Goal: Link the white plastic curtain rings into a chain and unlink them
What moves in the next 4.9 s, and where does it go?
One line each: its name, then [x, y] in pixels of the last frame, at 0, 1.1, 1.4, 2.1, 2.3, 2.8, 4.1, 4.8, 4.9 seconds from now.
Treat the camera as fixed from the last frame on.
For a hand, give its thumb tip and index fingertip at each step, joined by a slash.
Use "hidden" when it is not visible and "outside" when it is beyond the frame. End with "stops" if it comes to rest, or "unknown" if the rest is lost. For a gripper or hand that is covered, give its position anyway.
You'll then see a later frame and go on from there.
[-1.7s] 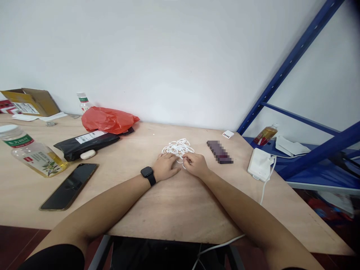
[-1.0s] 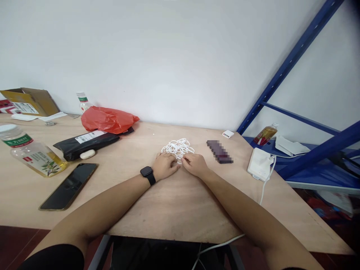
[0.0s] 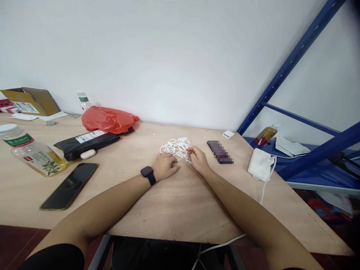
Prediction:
white plastic curtain ring: [188, 157] [182, 161] [180, 161] [179, 162] [180, 162] [179, 162] [179, 160] [177, 174] [178, 174]
left hand: [180, 167]/[177, 164] [180, 163]/[178, 162] [178, 160]/[178, 162] [179, 160]/[180, 160] [180, 160]/[179, 160] [179, 159]/[178, 161] [178, 159]/[178, 160] [173, 161]/[174, 159] [173, 161]/[174, 159]
right hand: [193, 154]/[187, 151] [184, 158]/[183, 159] [182, 159]/[181, 161] [180, 159]/[181, 159] [180, 159]/[179, 158] [180, 159]/[179, 159] [180, 159]/[178, 158] [175, 173]/[174, 174] [178, 166]/[176, 169]

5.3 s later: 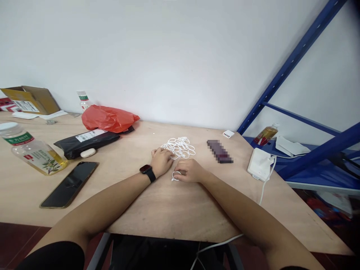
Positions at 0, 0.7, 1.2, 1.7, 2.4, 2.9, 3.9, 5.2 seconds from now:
white plastic curtain ring: hidden hidden [180, 155] [179, 161] [178, 161] [178, 162] [178, 173] [172, 182]
white plastic curtain ring: hidden hidden hidden hidden hidden hidden [184, 153] [180, 159]
left hand: [172, 159]/[175, 157] [174, 156]/[176, 157] [177, 160]/[179, 160] [179, 158]/[179, 157] [178, 158]/[182, 157] [178, 158]/[182, 158] [180, 168]/[181, 170] [179, 157]/[180, 158]
right hand: [175, 174]/[175, 174] [182, 157]/[179, 154] [184, 153]/[183, 151] [181, 157]/[179, 155] [180, 157]/[179, 157] [181, 157]/[178, 157] [188, 152]/[186, 150] [181, 157]/[178, 155]

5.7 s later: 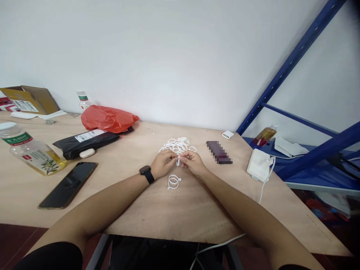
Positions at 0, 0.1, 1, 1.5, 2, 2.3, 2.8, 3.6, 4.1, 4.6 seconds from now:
white plastic curtain ring: [178, 160] [179, 161] [173, 175] stops
white plastic curtain ring: hidden hidden hidden [180, 152] [180, 156] [178, 157] [179, 159] [177, 171] stops
right hand: [180, 158]/[180, 157] [180, 158]/[181, 158] [172, 176]/[170, 176] [184, 152]/[182, 149] [182, 155]/[180, 155] [180, 158]/[178, 157] [181, 158]/[179, 158] [174, 171]/[172, 173] [183, 154]/[182, 152] [181, 157]/[181, 157]

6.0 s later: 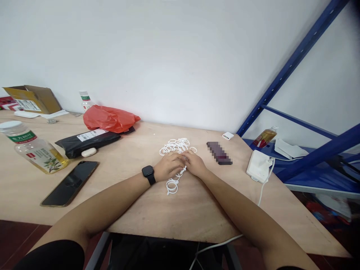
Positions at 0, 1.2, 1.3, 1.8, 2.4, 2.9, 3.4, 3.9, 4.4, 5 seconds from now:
left hand: [182, 168]/[185, 168] [176, 158]/[177, 155] [176, 159]/[178, 155] [178, 162]/[181, 159] [177, 163]/[181, 161] [176, 155]/[174, 158] [177, 158]/[178, 149] [179, 157]/[180, 156] [179, 159]/[181, 158] [179, 158]/[180, 159]
right hand: [183, 158]/[179, 156] [184, 157]/[180, 153] [185, 158]/[180, 153] [184, 159]/[178, 150] [179, 162]/[182, 161] [188, 149]/[190, 157] [188, 150]/[187, 157] [184, 155]/[182, 153] [181, 158]/[180, 158] [182, 159]/[180, 159]

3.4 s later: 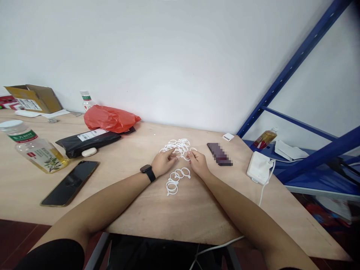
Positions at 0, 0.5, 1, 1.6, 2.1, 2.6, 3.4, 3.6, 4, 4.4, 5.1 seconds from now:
white plastic curtain ring: [186, 155] [182, 157] [180, 160] [179, 160] [181, 169] stops
white plastic curtain ring: hidden hidden hidden hidden hidden hidden [180, 158] [181, 158] [181, 161] [181, 161] [188, 169]
left hand: [177, 159]/[178, 150] [179, 158]/[181, 157] [179, 159]/[182, 159] [179, 159]/[180, 160] [182, 168]/[183, 167] [179, 161]/[180, 160] [178, 157]/[179, 155] [179, 158]/[180, 157] [180, 160]/[181, 160] stops
right hand: [189, 151]/[187, 158] [184, 155]/[182, 153] [181, 159]/[180, 159] [182, 159]/[181, 160] [183, 158]/[180, 155] [180, 162]/[180, 162] [181, 161]/[179, 161] [182, 161]/[180, 161] [183, 159]/[180, 160] [184, 158]/[180, 158] [191, 156]/[186, 154]

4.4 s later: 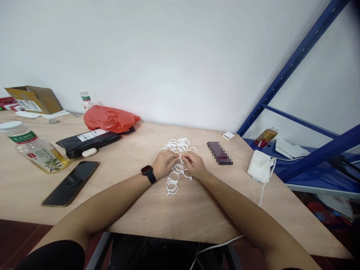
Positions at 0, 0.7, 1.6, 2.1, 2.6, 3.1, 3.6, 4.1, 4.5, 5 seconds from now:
white plastic curtain ring: [181, 160] [188, 169] stops
white plastic curtain ring: hidden hidden [180, 160] [182, 160] [176, 168] stops
white plastic curtain ring: hidden hidden hidden hidden [171, 155] [175, 156] [177, 158] [181, 158] [186, 154] [182, 154]
left hand: [180, 159]/[180, 159] [179, 159]/[183, 158] [179, 159]/[181, 159] [177, 156]/[177, 153] [167, 159]/[172, 155] [173, 152]/[173, 154] [178, 156]/[178, 159] [180, 162]/[179, 158] [177, 157]/[173, 159] [176, 154]/[176, 148]
right hand: [183, 157]/[180, 158] [191, 155]/[187, 153] [181, 160]/[180, 160] [184, 156]/[182, 156] [180, 162]/[177, 163] [182, 159]/[179, 155] [182, 158]/[180, 154] [185, 157]/[184, 156] [190, 152]/[190, 152] [186, 154]/[185, 152]

